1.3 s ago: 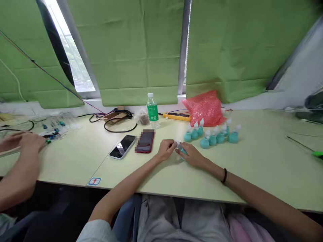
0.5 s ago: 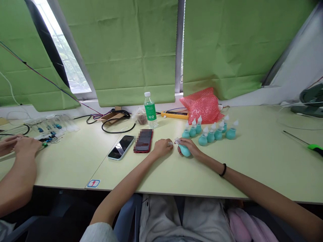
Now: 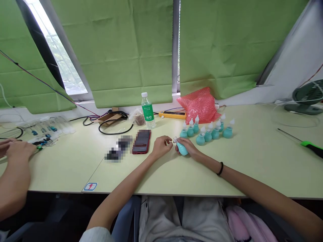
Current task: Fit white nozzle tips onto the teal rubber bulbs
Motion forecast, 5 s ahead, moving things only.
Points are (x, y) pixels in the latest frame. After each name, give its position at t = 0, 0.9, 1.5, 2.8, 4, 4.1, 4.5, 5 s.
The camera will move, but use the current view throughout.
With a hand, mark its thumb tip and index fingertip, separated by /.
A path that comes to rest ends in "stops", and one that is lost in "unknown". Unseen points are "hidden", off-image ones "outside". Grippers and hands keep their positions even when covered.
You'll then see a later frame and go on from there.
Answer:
teal rubber bulb: (182, 149) (180, 149) (183, 149) (178, 150) (165, 132) stops
teal rubber bulb: (183, 134) (183, 134) (183, 134) (183, 134) (183, 134) (182, 135) (179, 139) (174, 144)
white nozzle tip: (185, 125) (185, 125) (185, 125) (185, 125) (185, 125) (185, 125) (185, 129) (186, 135)
left hand: (171, 143)/(173, 142) (175, 143)/(175, 145) (173, 141)/(174, 145) (176, 143)/(169, 150) (164, 142)/(164, 137) (165, 142)/(164, 137) (165, 137)/(166, 133) (181, 145)/(181, 139)
right hand: (177, 139)/(176, 143) (177, 142)/(176, 145) (177, 139)/(177, 145) (174, 152)/(174, 153) (165, 131)/(165, 126) (167, 131)/(166, 122) (180, 131)/(177, 127) (179, 137)/(180, 133)

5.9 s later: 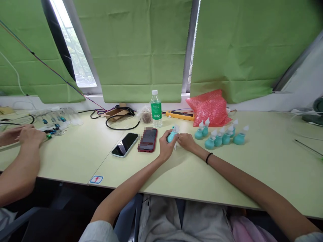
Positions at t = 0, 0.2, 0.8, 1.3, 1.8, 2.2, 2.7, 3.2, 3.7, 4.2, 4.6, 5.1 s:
teal rubber bulb: (171, 137) (173, 138) (180, 146) (180, 146) (180, 146) (169, 141) (173, 144) (186, 154) (186, 154) (169, 136) (166, 130) (166, 132)
left hand: (176, 135)/(175, 131) (180, 137)/(180, 136) (187, 143)/(185, 141) (186, 144)/(182, 143) (187, 145)/(183, 143) (171, 131)/(172, 132) (176, 136)/(178, 140) (191, 157)/(186, 159) (188, 157)/(188, 160) (173, 131)/(171, 137) (171, 129)/(170, 128) (170, 132)/(169, 127)
right hand: (175, 136)/(177, 139) (182, 133)/(181, 136) (188, 141)/(187, 143) (188, 143)/(186, 143) (188, 143)/(188, 144) (191, 139)/(190, 140) (184, 140)/(183, 142) (187, 144)/(195, 152) (190, 147)/(197, 151) (182, 129)/(187, 132) (183, 140)/(185, 137) (207, 127)/(207, 124)

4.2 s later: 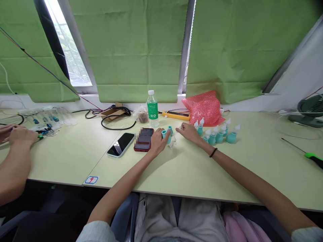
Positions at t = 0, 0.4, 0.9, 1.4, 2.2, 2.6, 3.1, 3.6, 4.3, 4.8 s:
teal rubber bulb: (166, 136) (162, 130) stops
teal rubber bulb: (205, 140) (205, 140) (205, 140) (199, 140) (169, 146) (175, 152) (174, 152) (173, 152) (173, 151) (167, 145)
white nozzle tip: (208, 132) (208, 132) (205, 131) (203, 129) (176, 137) hidden hidden hidden hidden hidden
left hand: (169, 131)/(167, 137) (167, 129)/(166, 128) (166, 132)/(165, 128) (186, 137)/(186, 129) (172, 139)/(177, 141) (178, 147)/(177, 142) (179, 146)/(179, 144) (178, 146)/(179, 144) (177, 145)/(178, 143) (169, 138)/(171, 139)
right hand: (178, 129)/(183, 132) (179, 140)/(181, 137) (201, 127)/(201, 124) (202, 134)/(201, 132) (179, 145)/(182, 145) (181, 143)/(179, 142) (182, 145)/(178, 145) (182, 144)/(180, 145) (182, 144)/(179, 143) (185, 137)/(183, 137)

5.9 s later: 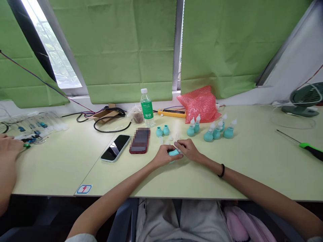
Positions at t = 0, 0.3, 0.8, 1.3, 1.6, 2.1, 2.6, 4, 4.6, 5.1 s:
teal rubber bulb: (174, 154) (173, 157) (175, 156) (177, 156) (174, 152) (159, 132) (171, 127) stops
teal rubber bulb: (191, 132) (191, 132) (191, 132) (191, 132) hidden hidden hidden (181, 151) (175, 152) (175, 153)
white nozzle tip: (193, 121) (193, 121) (193, 121) (193, 121) (193, 121) (193, 121) (193, 121) (190, 141) hidden hidden
clear plastic connector: hidden hidden hidden hidden hidden hidden hidden (187, 145) (177, 141) (177, 142)
left hand: (181, 156)/(178, 156) (182, 156)/(181, 160) (183, 156)/(181, 159) (185, 159)/(184, 159) (181, 153)/(181, 151) (163, 131)/(162, 127) (176, 124)/(174, 122) (186, 149)/(186, 154) (176, 140)/(179, 145) (176, 141)/(178, 147)
right hand: (175, 144)/(182, 151) (175, 148)/(183, 152) (179, 147)/(186, 151) (182, 140)/(188, 144) (173, 125)/(182, 127) (170, 138)/(174, 137) (178, 139)/(179, 137) (186, 133)/(194, 144) (184, 138)/(185, 135) (182, 145)/(179, 145)

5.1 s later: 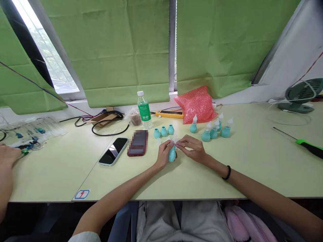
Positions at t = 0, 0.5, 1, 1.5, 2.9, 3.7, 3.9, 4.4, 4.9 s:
teal rubber bulb: (172, 155) (171, 154) (172, 155) (174, 151) (153, 135) (152, 138) stops
clear plastic connector: (174, 143) (174, 144) (176, 144) (180, 144) (181, 144) (179, 147) stops
left hand: (173, 142)/(175, 148) (174, 142)/(176, 148) (176, 143)/(178, 149) (181, 149)/(178, 149) (157, 138)/(156, 132) (177, 148)/(177, 148) (177, 148)/(178, 148) (176, 146)/(178, 145) (178, 147)/(179, 149)

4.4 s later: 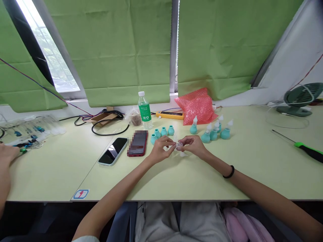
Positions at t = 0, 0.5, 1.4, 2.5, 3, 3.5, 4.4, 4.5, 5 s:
teal rubber bulb: (193, 130) (193, 130) (193, 130) (193, 130) (193, 130) (193, 130) (182, 127) (176, 140) (172, 159)
white nozzle tip: (195, 120) (195, 120) (195, 120) (195, 120) (195, 120) (195, 120) (190, 118) (185, 128) (181, 142)
clear plastic connector: (179, 146) (180, 147) (180, 145) (179, 145) (183, 137) (175, 132) hidden hidden hidden
left hand: (177, 147)/(179, 146) (178, 148)/(179, 149) (174, 143)/(174, 142) (177, 146)/(177, 147) (169, 139)/(169, 141) (167, 146)/(169, 146) (170, 143)/(171, 133) (175, 146)/(173, 134) (180, 149)/(182, 155)
right hand: (179, 150)/(179, 144) (180, 151)/(181, 146) (179, 150)/(180, 145) (178, 149)/(180, 145) (182, 140)/(184, 136) (172, 134)/(171, 131) (188, 123)/(185, 120) (184, 132)/(181, 127) (180, 137)/(182, 139)

